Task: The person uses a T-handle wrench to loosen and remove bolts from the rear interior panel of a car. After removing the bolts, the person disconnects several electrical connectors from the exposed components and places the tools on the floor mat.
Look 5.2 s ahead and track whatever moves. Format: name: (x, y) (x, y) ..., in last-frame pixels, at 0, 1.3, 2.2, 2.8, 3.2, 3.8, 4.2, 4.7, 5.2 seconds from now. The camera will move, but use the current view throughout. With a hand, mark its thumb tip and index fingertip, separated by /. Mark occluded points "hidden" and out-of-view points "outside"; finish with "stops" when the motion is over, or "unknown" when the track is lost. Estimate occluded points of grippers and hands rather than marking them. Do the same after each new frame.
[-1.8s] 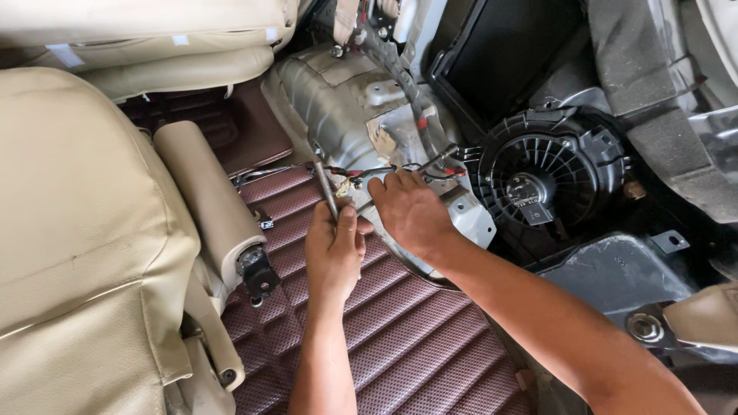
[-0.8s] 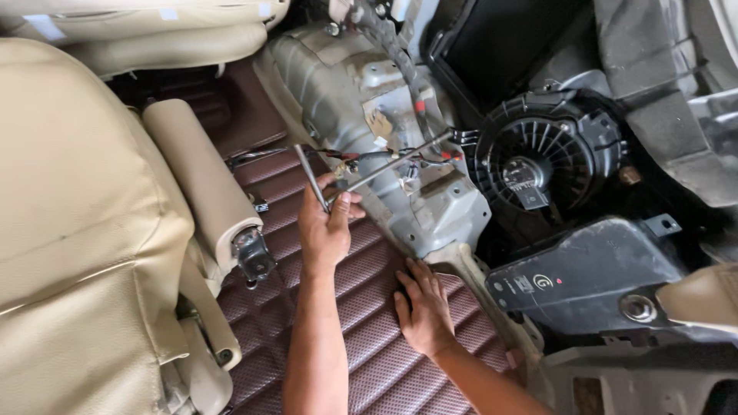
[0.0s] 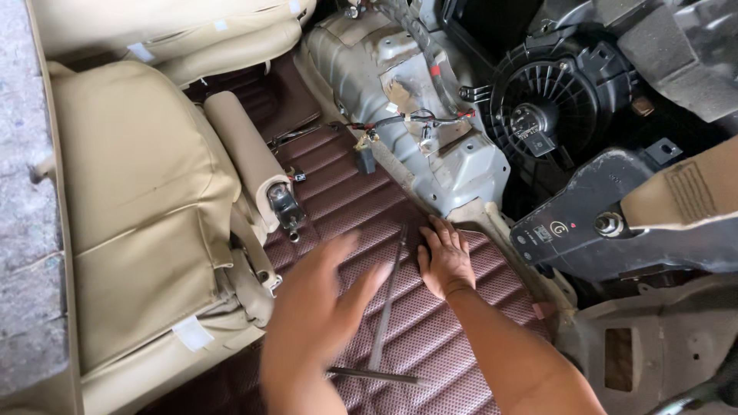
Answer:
wiring harness with connectors: (371, 126) (471, 189) (549, 130) (541, 140) (552, 127) (548, 134) (548, 136) (546, 145) (541, 142)
left hand: (385, 268)/(345, 237) (467, 170)/(483, 153) (526, 96)/(520, 85) (509, 107)/(519, 91) (520, 96)/(521, 83) (516, 102)/(519, 87) (519, 103)/(521, 87) (502, 114)/(518, 94) (500, 109)/(517, 90)
right hand: (421, 247)/(426, 224) (423, 252)/(427, 228) (426, 276)/(427, 243) (419, 261)/(427, 225) (425, 256)/(430, 233) stops

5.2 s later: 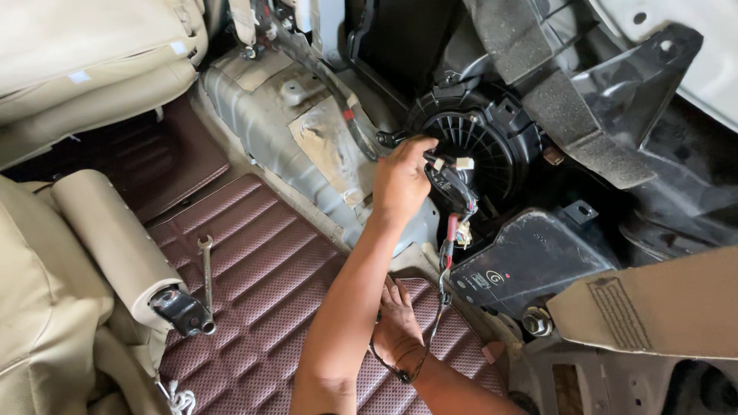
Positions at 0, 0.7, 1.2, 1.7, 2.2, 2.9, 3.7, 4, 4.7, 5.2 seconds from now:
wiring harness with connectors: (464, 195) (469, 200) (474, 192) (473, 189) (462, 186) (465, 193) (472, 188) (472, 188) (444, 167) (461, 178)
left hand: (419, 158)/(432, 139) (417, 167)/(438, 142) (431, 160)/(424, 146) (426, 157)/(416, 157) (422, 153)/(419, 147) (421, 157)/(419, 145) (426, 159)/(422, 147) (426, 160)/(421, 152) (414, 147)/(415, 153) (425, 154)/(410, 165)

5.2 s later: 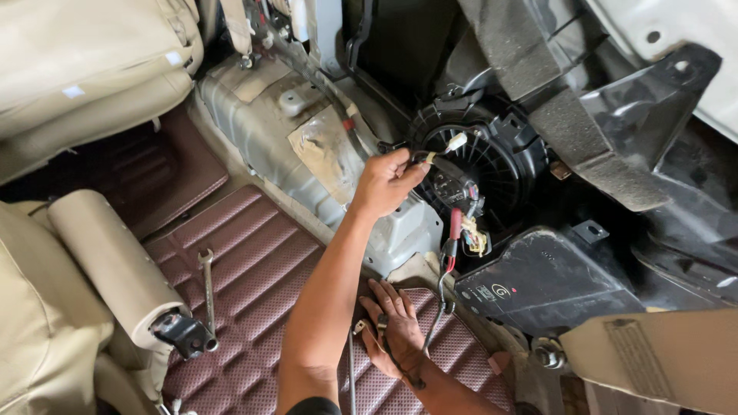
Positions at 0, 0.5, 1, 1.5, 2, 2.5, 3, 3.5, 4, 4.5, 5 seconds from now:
wiring harness with connectors: (466, 190) (481, 196) (488, 193) (488, 197) (492, 175) (503, 160) (502, 161) (499, 160) (499, 171) (513, 171) (485, 160)
left hand: (428, 165)/(413, 176) (434, 167)/(418, 168) (434, 164)/(421, 163) (456, 224)/(453, 220) (496, 204)/(479, 207) (506, 125)/(503, 152) (508, 118)/(498, 154) (506, 115)/(502, 143) (509, 120)/(500, 150) (509, 114)/(498, 143) (514, 132)/(486, 148)
right hand: (365, 328)/(364, 296) (367, 327)/(364, 295) (367, 327)/(366, 294) (378, 319)/(371, 289) (374, 339)/(376, 308) (372, 341)/(373, 311) (371, 340)/(371, 311) (373, 343)/(370, 314) (369, 340)/(368, 311) (365, 340)/(365, 309) (366, 323)/(368, 291)

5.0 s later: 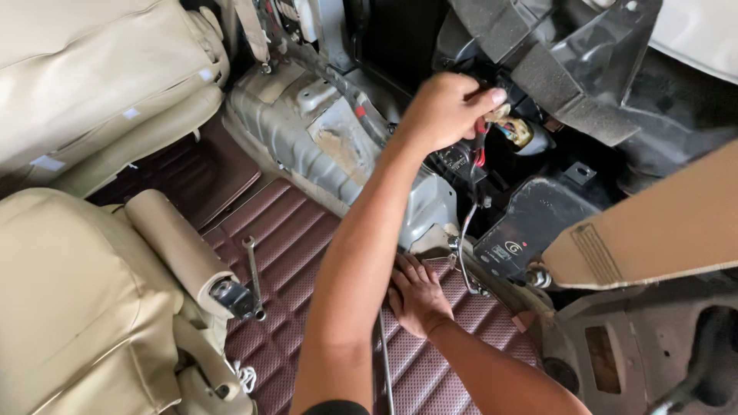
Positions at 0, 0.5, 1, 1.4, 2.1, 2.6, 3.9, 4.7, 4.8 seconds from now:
wiring harness with connectors: (484, 124) (472, 137) (492, 115) (496, 116) (494, 118) (502, 113) (504, 119) (476, 125) (476, 125)
left hand: (505, 93)/(482, 112) (462, 126)/(488, 94) (461, 98)/(480, 65) (470, 106)/(485, 66) (488, 100)/(490, 80) (496, 99)/(490, 79) (485, 86)/(494, 74) (519, 305)/(485, 263) (489, 366)/(453, 326)

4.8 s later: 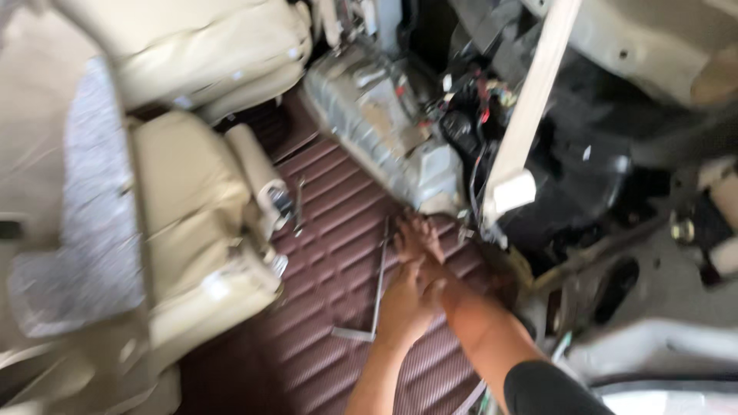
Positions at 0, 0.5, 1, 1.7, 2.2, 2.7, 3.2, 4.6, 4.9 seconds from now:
left hand: (442, 282)/(424, 252) (443, 403)/(428, 357) outside outside outside outside (205, 231)/(206, 228) (379, 219)/(371, 192) (378, 219)/(370, 192)
right hand: (399, 239)/(402, 219) (422, 368)/(418, 334) outside/(434, 385) outside outside outside/(502, 412) (531, 377)/(528, 349) (505, 133)/(540, 98) (483, 127)/(516, 119)

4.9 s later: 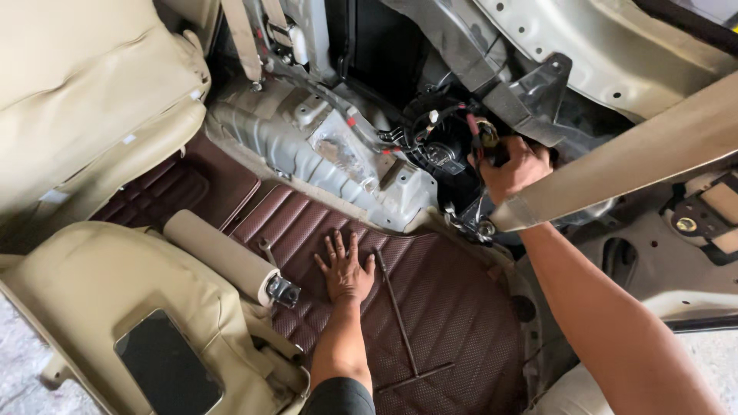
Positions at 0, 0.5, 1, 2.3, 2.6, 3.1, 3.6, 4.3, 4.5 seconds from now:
wiring harness with connectors: (472, 123) (472, 123) (472, 123) (438, 133) (447, 138) (472, 137) (445, 132) (450, 138) (456, 137)
beige seat belt: (628, 159) (628, 159) (652, 105) (581, 101) stops
left hand: (370, 255)/(350, 230) (369, 255)/(350, 231) (507, 208)/(498, 197) (460, 150)/(445, 134) (459, 150)/(444, 143) (475, 151)/(464, 132) (465, 150)/(446, 119) (478, 163)/(460, 131) (483, 162)/(461, 128)
right hand: (477, 155)/(503, 143) (495, 192)/(492, 153) (691, 267)/(644, 233) (707, 253)/(723, 251) (712, 250)/(726, 243) (692, 247)/(712, 237) (699, 254)/(713, 235) (695, 251)/(712, 243) (693, 250)/(712, 245)

